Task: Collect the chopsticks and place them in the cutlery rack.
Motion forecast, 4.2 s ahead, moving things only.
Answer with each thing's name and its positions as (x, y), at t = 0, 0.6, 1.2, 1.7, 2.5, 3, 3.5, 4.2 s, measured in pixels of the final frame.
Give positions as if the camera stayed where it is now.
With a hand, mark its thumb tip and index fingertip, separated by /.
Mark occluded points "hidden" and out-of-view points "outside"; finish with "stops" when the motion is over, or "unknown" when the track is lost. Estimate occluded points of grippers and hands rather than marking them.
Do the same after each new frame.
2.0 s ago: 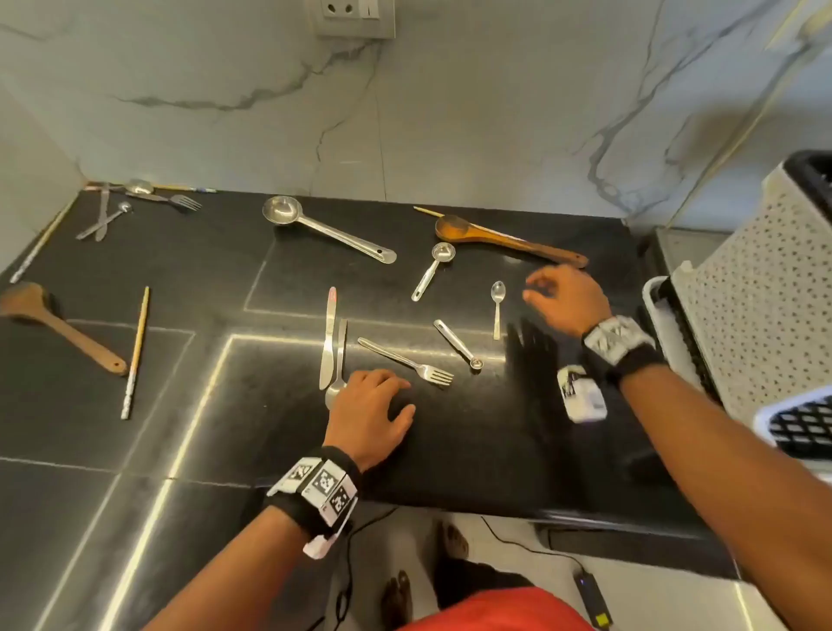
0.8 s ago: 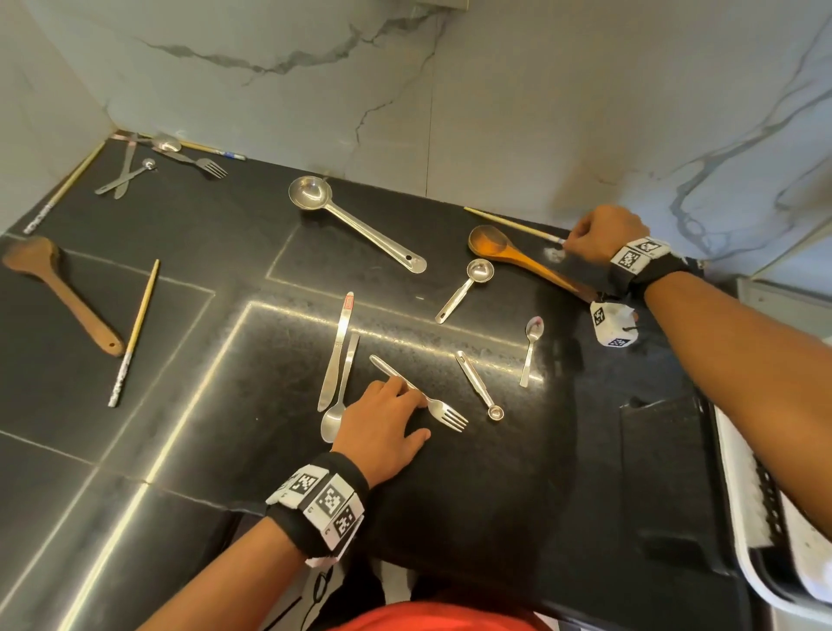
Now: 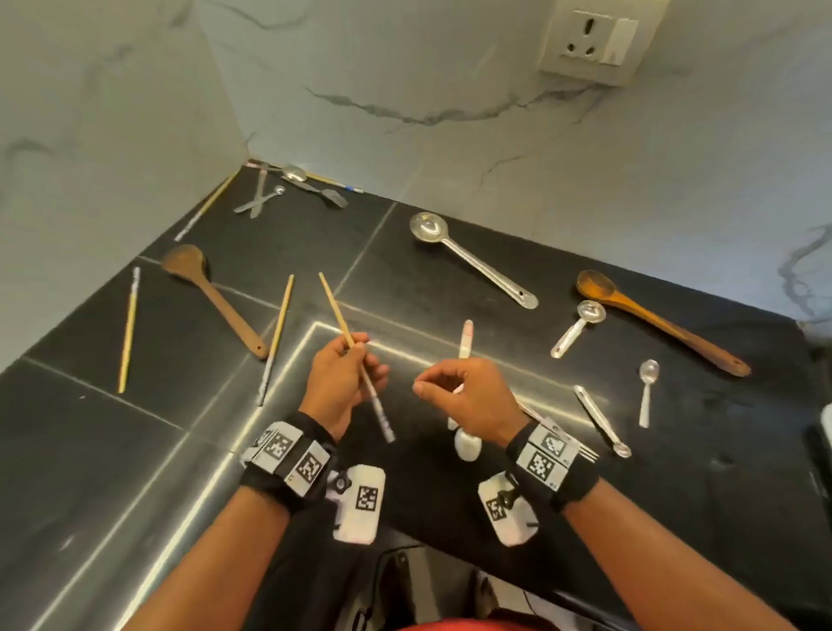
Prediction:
wooden chopstick with patterned end: (356, 355) (186, 421) (205, 418) (81, 472) (102, 445) (274, 387) (321, 354) (332, 286)
wooden chopstick with patterned end: (277, 338) (275, 338) (218, 411) (95, 467) (113, 440) (284, 384) (331, 353) (338, 287)
wooden chopstick with patterned end: (130, 330) (130, 330) (130, 330) (130, 330) (237, 395) (295, 385) (339, 354) (344, 288)
left hand: (361, 346)/(370, 338) (197, 414)/(205, 399) (201, 407)/(218, 395) (82, 460)/(94, 443) (105, 444)/(108, 420) (277, 384)/(290, 362) (332, 351)/(343, 333) (305, 336)/(319, 312)
right hand: (418, 386)/(417, 387) (259, 322)/(290, 329) (200, 391)/(214, 400) (122, 363)/(112, 347) (275, 380)/(254, 376) (273, 341)/(269, 303) (314, 326)/(316, 335) (329, 289)/(317, 283)

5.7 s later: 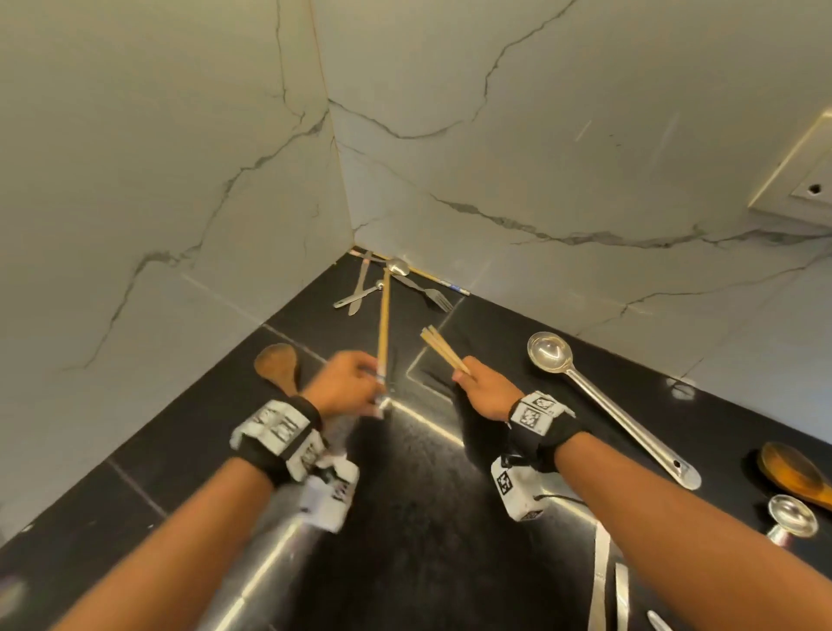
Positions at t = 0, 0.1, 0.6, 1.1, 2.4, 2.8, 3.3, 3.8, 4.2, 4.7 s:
wooden chopstick with patterned end: (450, 360) (463, 370) (477, 392) (444, 395) (398, 398) (407, 433) (418, 491) (485, 507) (671, 547) hidden
wooden chopstick with patterned end: (454, 359) (468, 369) (481, 393) (448, 395) (404, 398) (414, 432) (426, 489) (491, 504) (690, 551) hidden
wooden chopstick with patterned end: (456, 356) (470, 367) (484, 393) (452, 395) (410, 396) (420, 431) (431, 490) (497, 505) (704, 555) hidden
wooden chopstick with patterned end: (383, 336) (421, 386) (473, 395) (441, 395) (402, 398) (411, 433) (423, 492) (489, 510) (683, 554) hidden
wooden chopstick with patterned end: (426, 276) (426, 276) (426, 276) (426, 276) (527, 384) (491, 435) (446, 489) (502, 499) (736, 544) hidden
left hand: (372, 387)/(375, 372) (425, 441)/(429, 423) (472, 453)/(469, 421) (454, 417)/(467, 413) (422, 417)/(429, 405) (432, 458)/(440, 443) (439, 511)/(457, 497) (520, 542)/(540, 536) outside/(769, 606) unknown
right hand: (457, 372)/(462, 383) (456, 367)/(452, 381) (470, 372)/(459, 379) (439, 360)/(426, 379) (516, 402)/(519, 381) (496, 460)/(500, 428) (454, 524)/(455, 508) (520, 623)/(533, 557) outside unknown

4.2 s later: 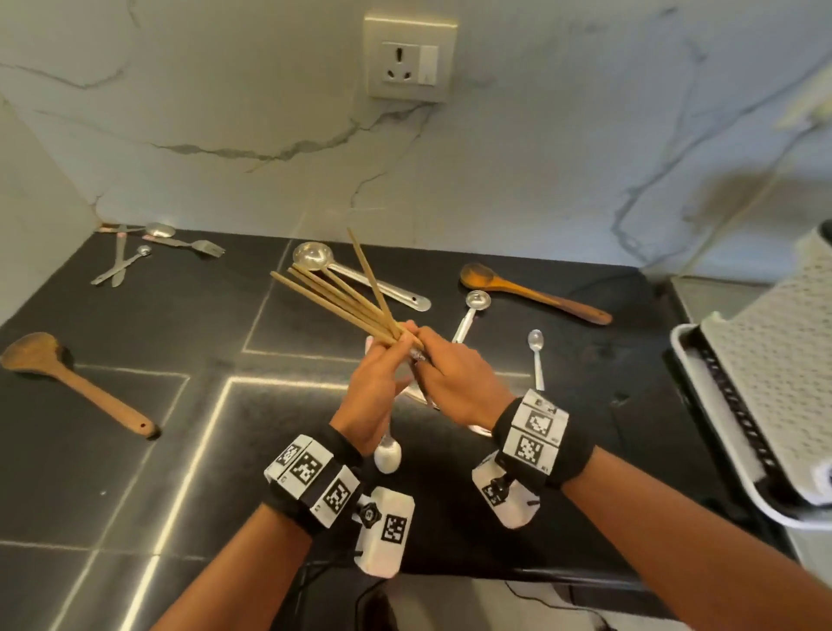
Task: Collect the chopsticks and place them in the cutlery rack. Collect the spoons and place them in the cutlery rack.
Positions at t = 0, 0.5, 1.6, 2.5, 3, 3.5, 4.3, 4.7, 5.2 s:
wooden chopstick with patterned end: (346, 315) (669, 262) outside outside hidden hidden hidden hidden hidden
wooden chopstick with patterned end: (356, 312) (685, 253) outside outside hidden hidden hidden hidden hidden
wooden chopstick with patterned end: (363, 310) (693, 247) outside outside hidden hidden hidden hidden hidden
wooden chopstick with patterned end: (355, 316) (690, 252) outside outside hidden hidden hidden hidden hidden
wooden chopstick with patterned end: (381, 298) (711, 240) outside outside hidden hidden hidden hidden hidden
small steel teaspoon: (537, 358) (537, 358) (537, 358) (537, 358) (537, 358) (537, 358) (521, 371) (460, 403) (299, 450)
left hand: (399, 340)/(410, 326) (761, 288)/(753, 266) outside outside outside (467, 486)/(444, 439) (463, 414)/(449, 390) (429, 374)/(436, 370) (291, 408)/(301, 404)
right hand: (407, 353)/(398, 350) (746, 310)/(744, 314) outside outside outside (560, 369)/(563, 359) (521, 379)/(524, 367) (457, 404)/(462, 396) (391, 359)/(397, 357)

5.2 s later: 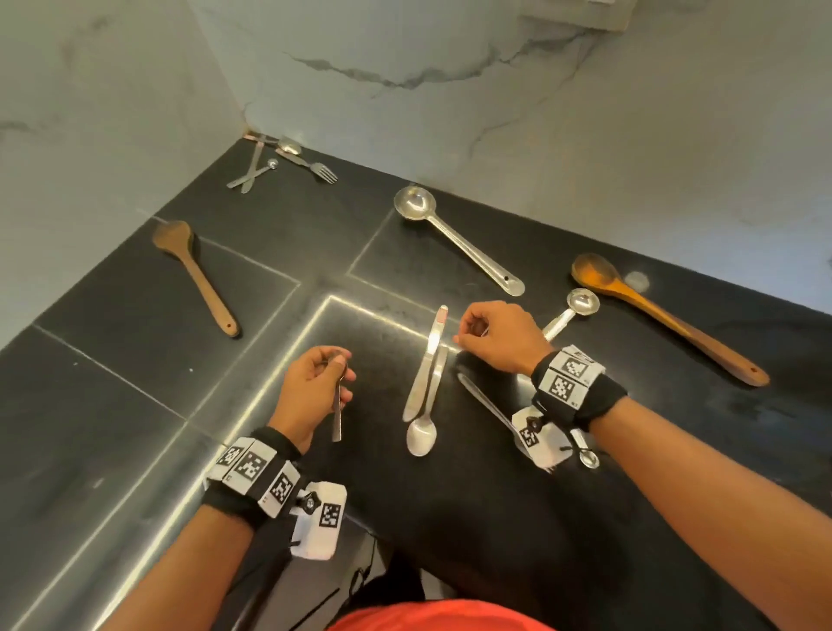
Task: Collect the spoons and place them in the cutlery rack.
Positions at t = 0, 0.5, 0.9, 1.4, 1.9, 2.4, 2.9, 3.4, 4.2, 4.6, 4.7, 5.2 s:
small steel teaspoon: (338, 402) (306, 394) (323, 386) (306, 351) (283, 303) (224, 264) (198, 277) (225, 275) (235, 272) stops
steel tablespoon: (430, 401) (429, 400) (438, 400) (309, 333) (295, 306) (236, 267) (212, 281) (237, 278) (248, 275) stops
tiny steel measuring spoon: (252, 174) (252, 174) (252, 174) (252, 174) (252, 174) (252, 174) (258, 179) (284, 213) (290, 205) stops
left hand: (344, 359)/(355, 358) (305, 362)/(312, 357) (319, 359)/(327, 343) (292, 324)/(296, 317) (272, 276)/(276, 273) (210, 241)/(217, 238) (180, 253)/(189, 250) (209, 249)/(217, 244) (219, 247)/(223, 243) stops
right hand: (459, 342)/(466, 342) (437, 375)/(418, 381) (441, 398)/(439, 391) (310, 345)/(318, 346) (292, 304)/(290, 308) (270, 216)/(260, 204) (274, 188)/(280, 186) (298, 216)/(301, 210) (289, 195)/(292, 199) (280, 180)/(280, 170) (282, 165)/(283, 152) (290, 170)/(302, 168)

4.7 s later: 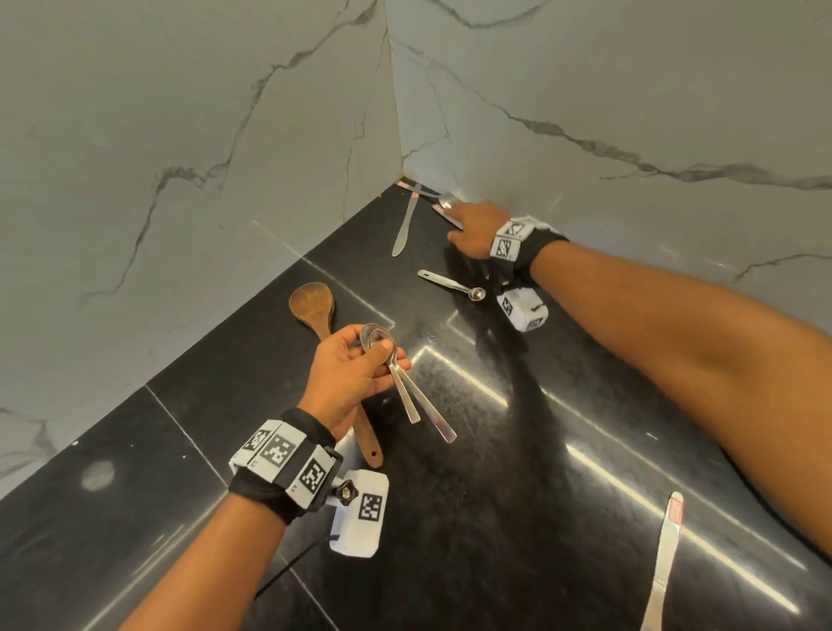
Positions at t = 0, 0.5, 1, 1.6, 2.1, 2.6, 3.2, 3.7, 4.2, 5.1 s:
small steel teaspoon: (399, 384) (394, 380) (400, 379) (455, 417) (674, 611) outside hidden hidden hidden hidden
steel tablespoon: (410, 384) (404, 382) (411, 379) (469, 417) (679, 611) outside hidden hidden hidden hidden
steel tablespoon: (429, 195) (436, 208) (440, 215) (579, 292) (693, 628) outside hidden hidden hidden hidden
left hand: (386, 345)/(388, 336) (379, 343)/(383, 336) (386, 342)/(390, 334) (441, 370)/(447, 362) (654, 537)/(674, 528) outside unknown
right hand: (449, 233)/(449, 213) (453, 236)/(467, 235) (460, 225)/(469, 218) (630, 223)/(632, 203) (666, 517)/(663, 493) outside unknown

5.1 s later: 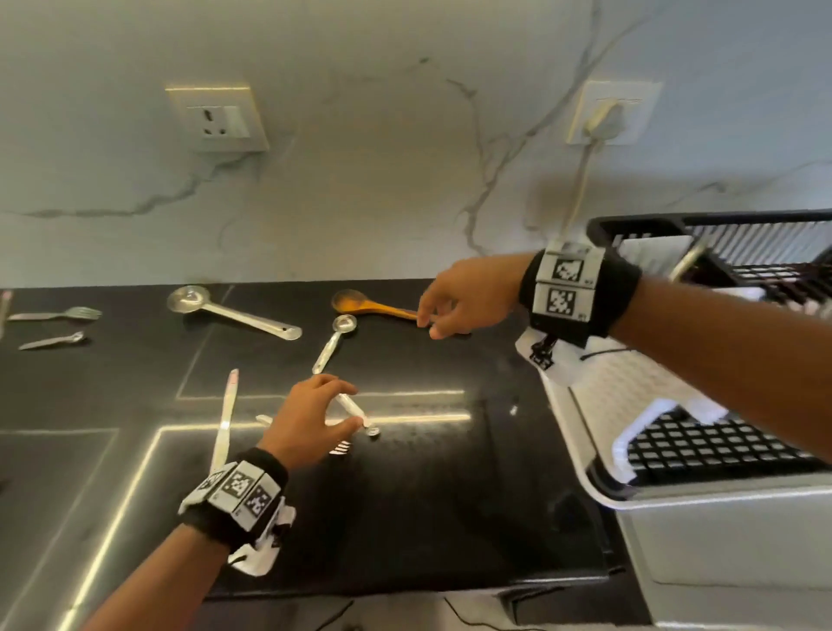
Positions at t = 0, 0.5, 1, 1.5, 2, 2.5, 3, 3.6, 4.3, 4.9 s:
tiny steel measuring spoon: (53, 341) (53, 341) (53, 341) (53, 341) (53, 341) (53, 341) (53, 341) (53, 341) (58, 345) (137, 381)
medium steel measuring spoon: (333, 342) (333, 342) (303, 345) (272, 411) (283, 420) (240, 427) (229, 441) (187, 395) (191, 365) (167, 373)
small steel measuring spoon: (358, 414) (358, 414) (358, 414) (358, 414) (360, 414) (289, 425) (254, 431) (212, 389) (211, 360) (186, 381)
left hand: (376, 422)/(368, 394) (279, 485)/(281, 425) (273, 443)/(269, 402) (263, 400)/(254, 381) (282, 410)/(265, 387) (243, 429)/(234, 385) (230, 436)/(220, 393) (150, 394)/(148, 370) (55, 351)/(64, 348) (145, 377)/(147, 373)
right hand: (439, 328)/(430, 322) (322, 347)/(342, 363) (309, 351)/(312, 358) (311, 393)/(316, 401) (367, 431)/(376, 426) (285, 392)/(283, 382) (223, 397)/(232, 378) (163, 373)/(169, 376) (169, 343)/(176, 344) (151, 350)/(146, 348)

